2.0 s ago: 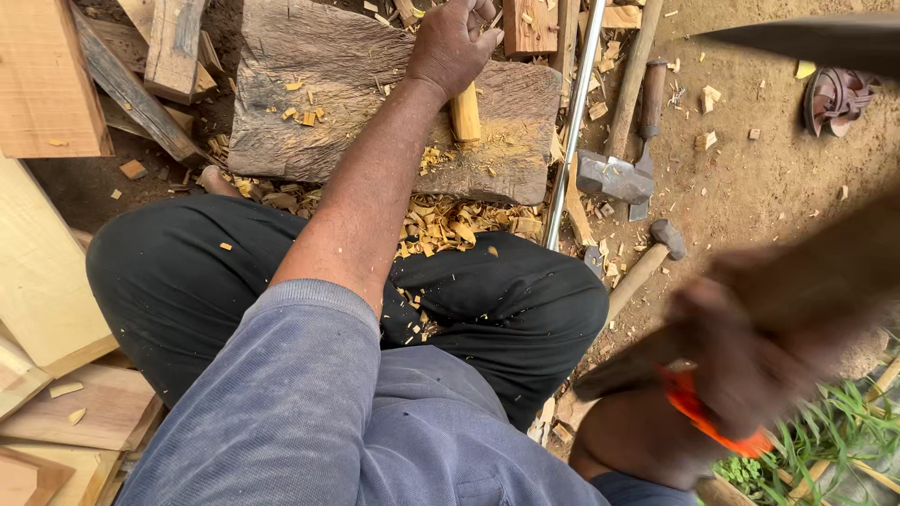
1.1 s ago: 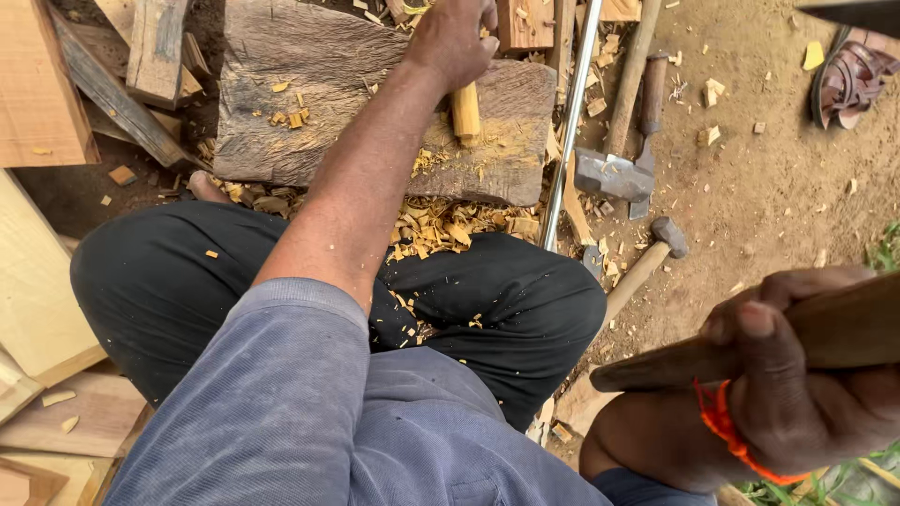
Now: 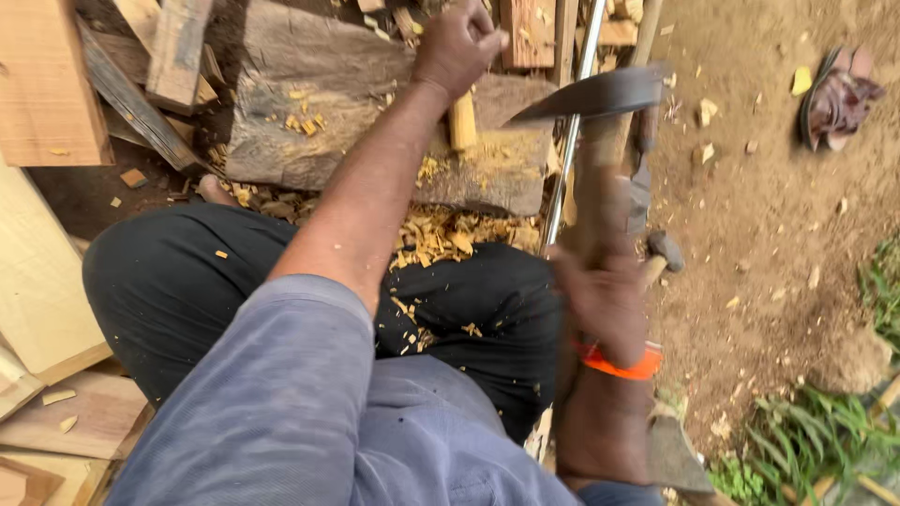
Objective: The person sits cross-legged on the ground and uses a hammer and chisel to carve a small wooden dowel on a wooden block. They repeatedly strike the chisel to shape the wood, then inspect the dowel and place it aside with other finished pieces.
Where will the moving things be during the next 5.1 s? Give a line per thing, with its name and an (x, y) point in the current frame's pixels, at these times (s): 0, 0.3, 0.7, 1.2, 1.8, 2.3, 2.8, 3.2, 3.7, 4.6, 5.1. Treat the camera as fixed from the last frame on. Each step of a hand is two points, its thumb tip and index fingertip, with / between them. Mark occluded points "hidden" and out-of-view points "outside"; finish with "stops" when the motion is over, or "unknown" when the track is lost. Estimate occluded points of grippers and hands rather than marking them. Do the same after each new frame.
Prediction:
adze with long wooden handle: (598, 225) (781, 287) (806, 296) (530, 225) (541, 227) (615, 244) (658, 231) (546, 227) (540, 232) (535, 217) (529, 223)
yellow carved wooden dowel: (461, 107) (461, 117) (464, 122) (463, 119) (467, 115) (477, 122) (459, 105) (464, 113) (465, 120) (458, 114) (458, 110)
left hand: (506, 31)/(493, 36) (497, 42)/(488, 47) (489, 39)/(484, 43) (493, 48)/(472, 45) (490, 34)/(489, 40) (494, 41)/(495, 36) (500, 27)/(484, 24) (486, 28)/(488, 27) (478, 28)/(486, 23) (496, 31)/(476, 26) (476, 15)/(470, 12)
right hand: (566, 273)/(616, 214) (620, 268)/(662, 233) (675, 301)/(769, 253) (523, 267)/(555, 199) (509, 261)/(538, 179) (554, 263)/(581, 179) (590, 276)/(659, 223) (518, 246)/(567, 166) (535, 260)/(545, 172) (524, 249)/(560, 178) (505, 251)/(546, 149)

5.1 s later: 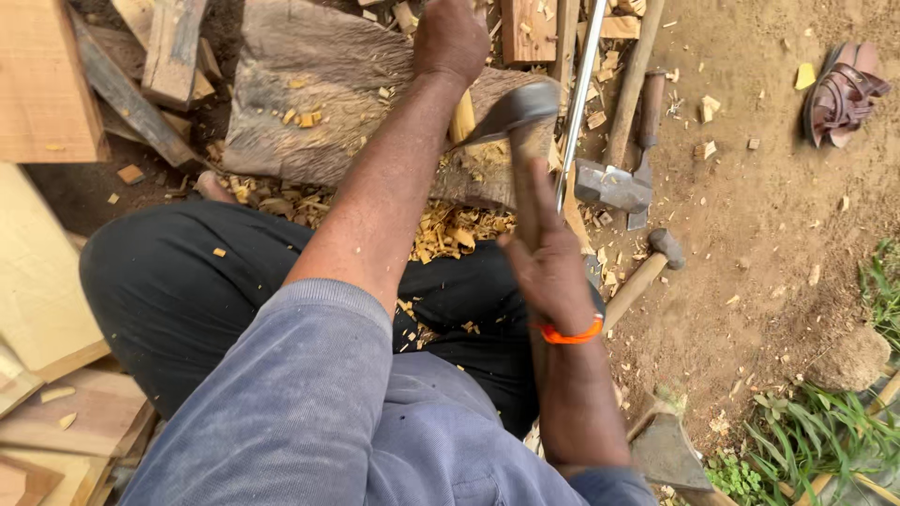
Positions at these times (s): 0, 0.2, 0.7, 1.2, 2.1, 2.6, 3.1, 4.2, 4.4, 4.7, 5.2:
adze with long wooden handle: (532, 218) (637, 227) (532, 221) (682, 248) (567, 249) (556, 249) (701, 252) (559, 228) (685, 234) (562, 222) (561, 233)
yellow carved wooden dowel: (461, 108) (461, 111) (456, 107) (456, 110) (464, 113) (481, 119) (480, 112) (484, 113) (485, 112) (483, 108) (483, 116)
left hand: (479, 14)/(472, 11) (482, 18)/(476, 10) (461, 50)/(479, 10) (494, 44)/(493, 34) (484, 55)/(478, 47) (473, 71)/(468, 36) (477, 74)/(466, 45) (489, 81)/(485, 16) (484, 79)/(479, 11) (478, 82)/(481, 19) (477, 82)/(482, 25)
right hand: (508, 246)/(547, 144) (584, 255)/(668, 184) (515, 237)/(548, 155) (562, 274)/(641, 190) (544, 257)/(591, 186) (533, 277)/(584, 208) (601, 282)/(719, 234) (537, 248)/(572, 180) (621, 282)/(720, 231) (541, 250)/(584, 164) (537, 251)/(579, 178)

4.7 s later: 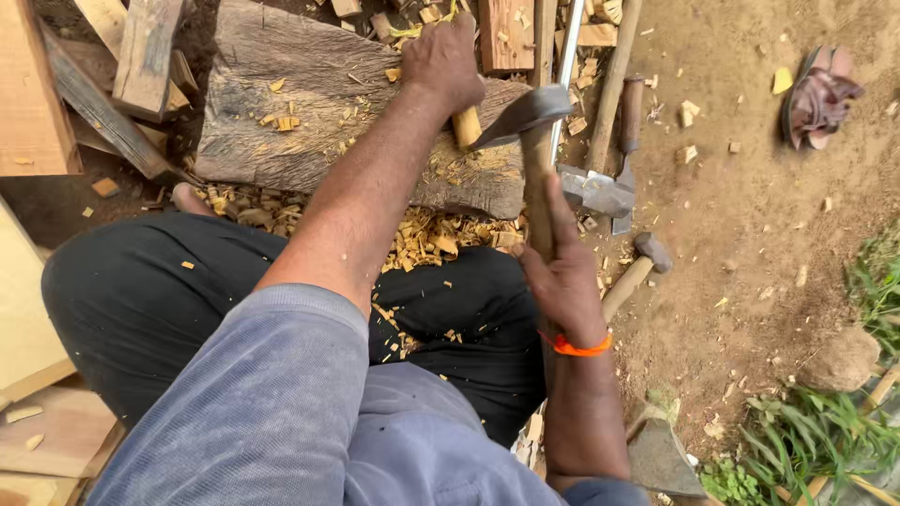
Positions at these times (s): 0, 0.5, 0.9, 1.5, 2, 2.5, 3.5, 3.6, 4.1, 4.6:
adze with long wooden handle: (540, 225) (541, 236) (561, 247) (592, 247) outside (636, 192) (520, 280) stops
yellow carved wooden dowel: (464, 115) (465, 123) (460, 126) (452, 135) (491, 93) (495, 105) (248, 122) (248, 120) (251, 117) (276, 144)
left hand: (457, 90)/(457, 28) (456, 91)/(458, 35) (465, 136)/(466, 99) (460, 168)/(447, 127) (492, 121)/(510, 71) (495, 131)/(504, 68) (213, 62)/(259, 74) (204, 60)/(257, 75) (202, 57)/(265, 65) (287, 104)/(284, 92)
right hand: (521, 254)/(556, 167) (519, 255)/(555, 180) (539, 268)/(585, 206) (597, 256)/(622, 190) (843, 277)/outside (612, 218)/(651, 143) unknown

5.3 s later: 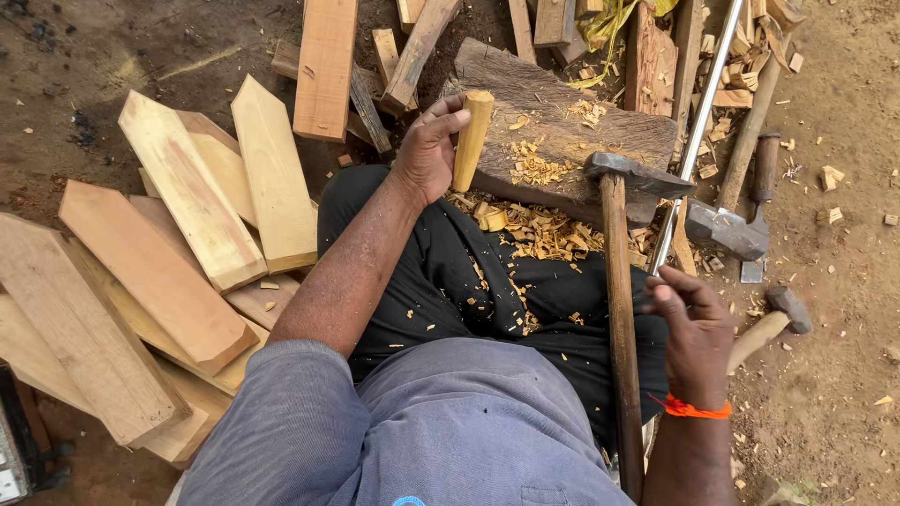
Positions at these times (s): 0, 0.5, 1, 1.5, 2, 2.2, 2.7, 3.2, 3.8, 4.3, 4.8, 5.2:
yellow carved wooden dowel: (471, 141) (452, 144) (279, 122) (282, 113) (313, 104) (311, 108) (443, 58) (522, 111) (593, 225) (612, 225) (601, 225) (603, 227)
wide orange rectangular plank: (326, 59) (326, 59) (326, 59) (326, 59) (328, 49) (326, 47) (491, 1) (545, 21) stops
long grey-brown wooden block: (420, 49) (420, 49) (420, 49) (420, 49) (420, 49) (420, 49) (420, 49) (420, 49) (420, 49) (420, 49) (435, 32) (402, 55)
left hand: (461, 116)/(470, 99) (458, 110)/(458, 96) (269, 93)/(261, 76) (310, 116)/(266, 90) (358, 137)/(292, 81) (352, 130)/(304, 102) (482, 17)/(462, 16) (533, 133)/(522, 109) (607, 256)/(617, 225) (440, 79)/(401, 40) (418, 86)/(404, 75) (390, 89)/(371, 82)
right hand: (659, 289)/(661, 270) (612, 286)/(628, 267) (607, 279)/(624, 260) (600, 275)/(621, 253) (596, 265)/(619, 243) (593, 267)/(618, 242) (591, 266)/(617, 240) (600, 266)/(627, 240) (579, 261)/(623, 222) (584, 232)/(604, 225) (575, 231)/(595, 221) (579, 232)/(599, 218)

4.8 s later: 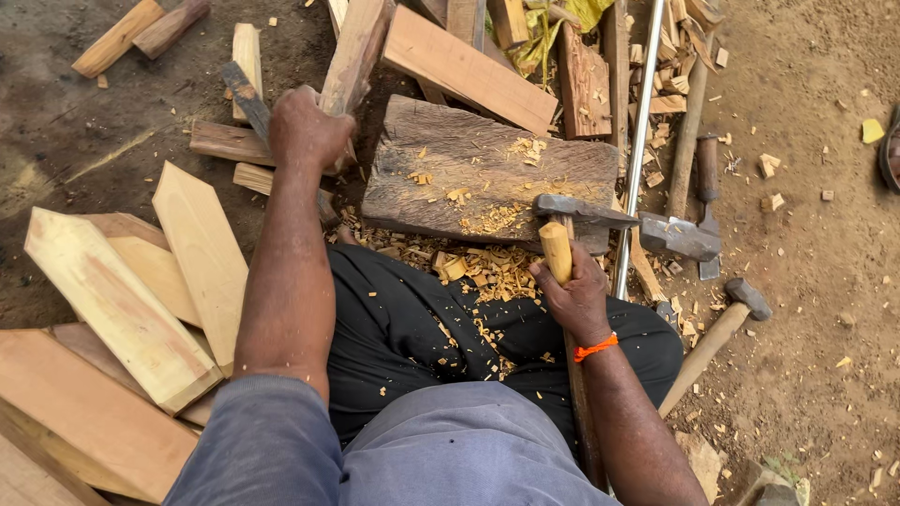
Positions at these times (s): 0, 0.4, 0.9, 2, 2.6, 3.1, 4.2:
long grey-brown wooden block: (352, 63) (318, 96) (492, 106) stops
short tan wooden block: (300, 120) (300, 120) (300, 120) (492, 93) (525, 74) (525, 74) hidden
thin dark wooden slat: (260, 115) (260, 115) (260, 115) (260, 115) (251, 108) (309, 183) (539, 76)
left hand: (342, 128)/(324, 117) (311, 140)/(287, 133) (364, 49)/(325, 11) (396, 77)/(346, 30) (302, 140)/(220, 136) (313, 139)/(271, 160) (392, 182)/(370, 119)

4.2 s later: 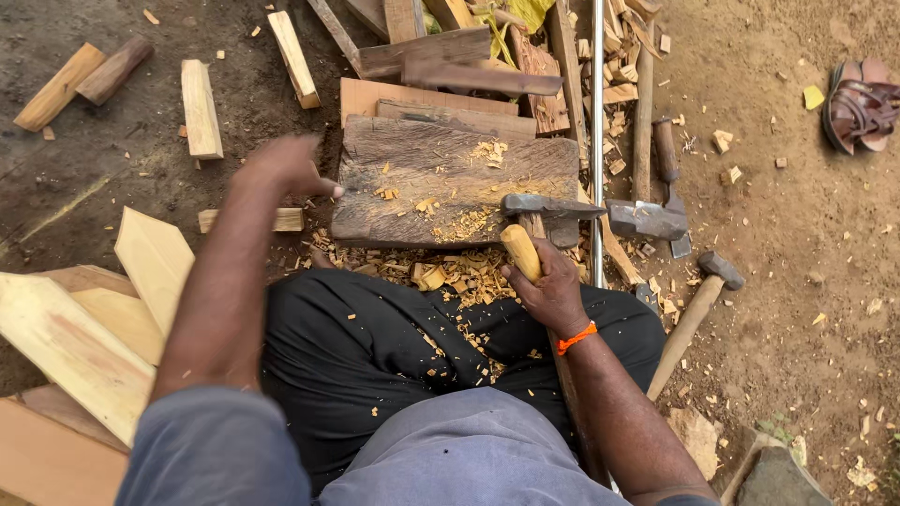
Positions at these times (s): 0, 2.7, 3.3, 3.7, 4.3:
yellow carved wooden dowel: (523, 254) (541, 250) (532, 244) (532, 242) (425, 197)
orange-brown wooden dowel: (59, 87) (90, 114) (193, 133) (225, 151) (197, 163)
dark brown wooden dowel: (115, 69) (159, 68) (184, 98) (190, 148) (162, 186)
left hand: (342, 200)/(314, 140) (165, 104)/(133, 80) (167, 96)/(178, 106) (205, 148)/(188, 153) (233, 201)/(171, 175)
right hand: (505, 268)/(521, 248) (509, 260)/(526, 246) (501, 255)/(519, 245) (503, 253)/(519, 243) (395, 227)/(411, 189)

